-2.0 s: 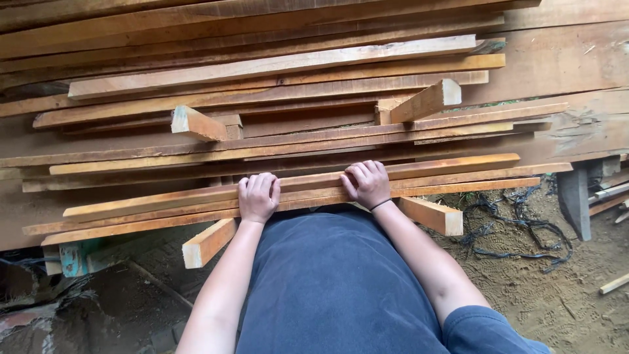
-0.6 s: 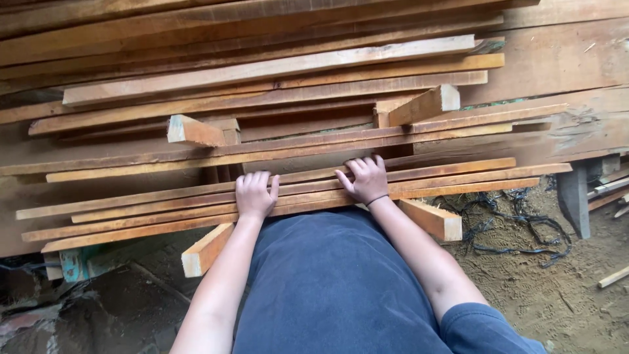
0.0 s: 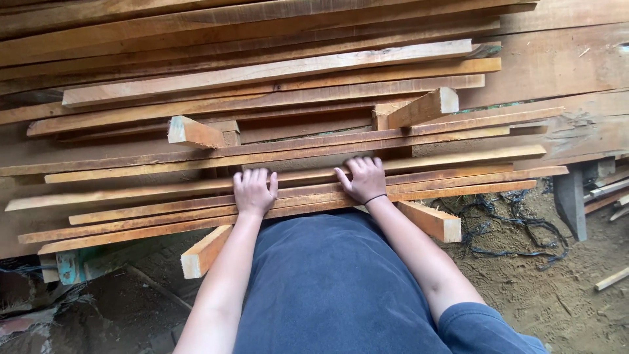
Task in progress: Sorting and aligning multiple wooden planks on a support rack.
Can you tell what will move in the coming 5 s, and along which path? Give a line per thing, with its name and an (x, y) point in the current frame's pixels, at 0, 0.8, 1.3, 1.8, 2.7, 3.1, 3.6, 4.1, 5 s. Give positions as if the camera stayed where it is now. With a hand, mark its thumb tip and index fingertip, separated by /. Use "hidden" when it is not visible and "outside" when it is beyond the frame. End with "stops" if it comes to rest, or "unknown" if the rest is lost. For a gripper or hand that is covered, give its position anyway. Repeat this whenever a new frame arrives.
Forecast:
yellowish wooden plank: (278, 155) (278, 155) (279, 154) (284, 180) (284, 212) (292, 224) (291, 214) (287, 216) (281, 209)
left hand: (276, 174)/(267, 176) (276, 178)/(272, 179) (281, 171)/(272, 152) (275, 192)/(275, 176) (274, 223)/(272, 208) (270, 235)/(275, 217) (276, 223)/(279, 209) (274, 228)/(275, 210) (288, 219)/(280, 206)
right hand: (336, 170)/(347, 165) (335, 173)/(344, 169) (338, 168)/(344, 147) (343, 178)/(342, 164) (355, 208)/(350, 192) (361, 221)/(355, 205) (354, 211)/(351, 200) (354, 216)/(354, 197) (341, 212)/(347, 196)

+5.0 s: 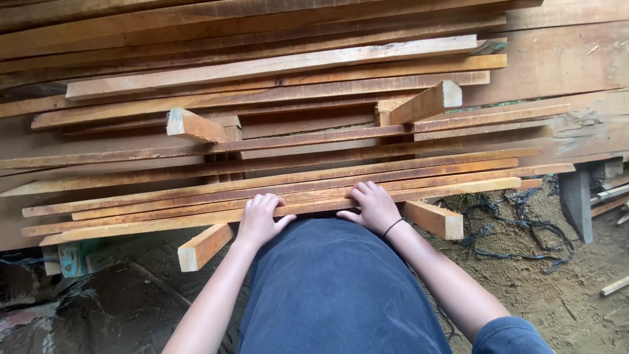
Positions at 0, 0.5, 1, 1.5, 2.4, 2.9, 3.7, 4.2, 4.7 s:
long wooden plank with pointed tip: (277, 162) (278, 166) (296, 169) (282, 171) (288, 194) (286, 193) (291, 200) (293, 204) (292, 208)
left hand: (290, 218)/(282, 205) (291, 172)/(272, 158) (285, 173)/(273, 166) (291, 180)/(273, 163) (287, 188)/(277, 191) (283, 211)/(280, 197) (294, 190)/(291, 179) (281, 217)/(278, 195) (291, 220)/(289, 205)
right hand: (343, 212)/(350, 197) (336, 168)/(349, 152) (334, 172)/(347, 160) (333, 177)/(345, 159) (334, 197)/(345, 183) (343, 202)/(345, 189) (342, 177)/(345, 171) (348, 208)/(346, 191) (349, 211)/(348, 201)

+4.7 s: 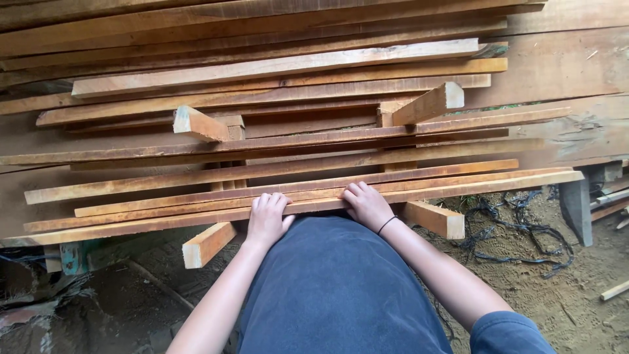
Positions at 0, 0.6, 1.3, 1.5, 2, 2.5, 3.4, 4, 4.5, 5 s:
short yellow wooden plank: (290, 151) (290, 151) (290, 151) (290, 151) (292, 160) (294, 169) (284, 198) (292, 196) stops
left hand: (292, 218)/(290, 203) (286, 175)/(274, 165) (275, 168)/(271, 175) (276, 168)/(275, 172) (287, 172)/(271, 154) (287, 172)/(269, 168) (286, 186)/(276, 194) (287, 187)/(277, 195) (294, 213)/(289, 193) (293, 215)/(292, 191)
right hand: (349, 209)/(348, 199) (336, 173)/(344, 159) (338, 167)/(351, 166) (336, 163)/(342, 156) (336, 161)/(346, 143) (334, 165)/(352, 160) (333, 194)/(348, 188) (339, 190)/(342, 186) (338, 208)/(337, 187) (347, 206)/(342, 185)

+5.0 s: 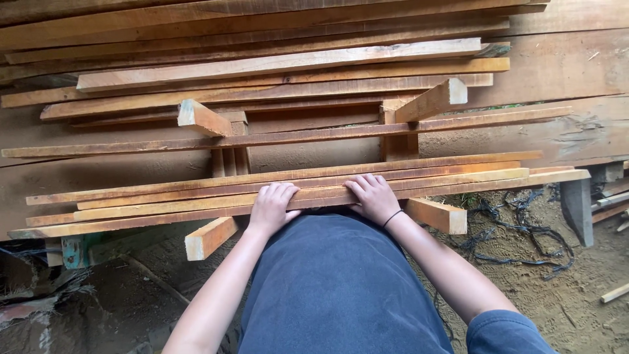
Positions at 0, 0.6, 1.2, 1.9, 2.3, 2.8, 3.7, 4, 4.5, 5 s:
long dark-edged wooden plank: (287, 137) (287, 137) (289, 139) (293, 163) (298, 162) (297, 167) (302, 175) (305, 174) (294, 175) (296, 177)
left hand: (298, 213)/(297, 189) (284, 167)/(276, 173) (294, 165)/(270, 136) (285, 158)/(278, 161) (285, 160)/(275, 157) (280, 157)/(274, 168) (285, 170)/(280, 173) (291, 174)/(285, 170) (290, 172)/(283, 165) (286, 174)/(279, 179)
right hand: (352, 204)/(348, 183) (338, 168)/(348, 164) (340, 160)/(360, 130) (342, 158)/(353, 154) (339, 160)/(351, 149) (336, 167)/(349, 156) (335, 180)/(347, 165) (335, 178)/(344, 163) (334, 178)/(349, 164) (337, 180)/(346, 168)

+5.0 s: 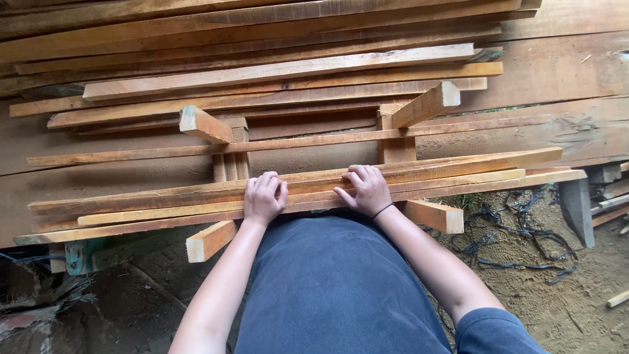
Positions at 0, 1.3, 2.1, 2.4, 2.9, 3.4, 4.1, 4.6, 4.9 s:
thin light-brown wooden plank: (290, 143) (290, 143) (290, 157) (290, 168) (292, 179) (292, 178) (288, 182) (283, 183) (289, 185)
left hand: (285, 182)/(279, 186) (285, 167)/(279, 176) (290, 158)/(275, 153) (288, 164)/(276, 167) (287, 171)/(282, 173) (297, 184)/(286, 176) (281, 214)/(284, 176) (282, 216)/(284, 175) (301, 212)/(286, 182)
right hand: (336, 187)/(344, 175) (335, 166)/(343, 170) (330, 155)/(343, 145) (328, 158)/(344, 160) (329, 176)/(342, 172) (327, 189)/(336, 169) (343, 210)/(333, 170) (344, 210)/(335, 170) (338, 206)/(343, 181)

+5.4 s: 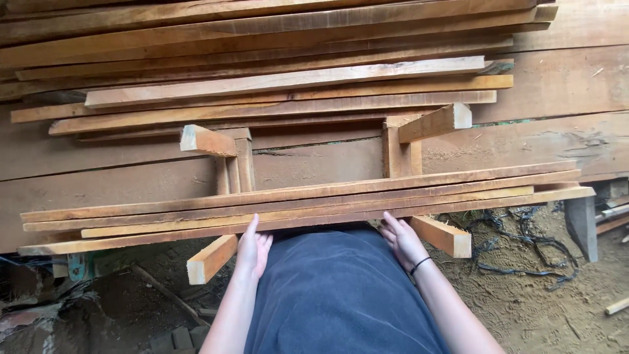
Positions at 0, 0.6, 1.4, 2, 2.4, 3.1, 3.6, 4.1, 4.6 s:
long wooden plank with pointed tip: (306, 220) (295, 169) (300, 175) (296, 172) (291, 178) (300, 201) (304, 161) (300, 159) (300, 152)
short yellow wooden plank: (308, 211) (294, 161) (301, 168) (297, 166) (293, 170) (314, 192) hidden hidden hidden
long dark-edged wooden plank: (301, 204) (288, 153) (296, 160) (292, 157) (287, 163) (311, 183) hidden hidden hidden
thin light-brown wooden plank: (298, 193) (286, 143) (293, 150) (289, 148) (284, 152) (309, 172) hidden hidden hidden
left hand: (257, 209)/(255, 222) (252, 142)/(244, 168) (290, 143)/(283, 147) (287, 141)/(281, 145) (265, 188)/(282, 203) (262, 178)/(278, 194) (253, 155)/(272, 169) (255, 147)/(275, 160) (259, 141)/(281, 161)
right hand: (385, 210)/(395, 218) (382, 136)/(386, 157) (328, 142)/(335, 142) (323, 136)/(334, 141) (293, 160)/(311, 149) (304, 184)/(325, 182) (309, 187)/(308, 136) (321, 182)/(309, 142) (340, 174)/(342, 138)

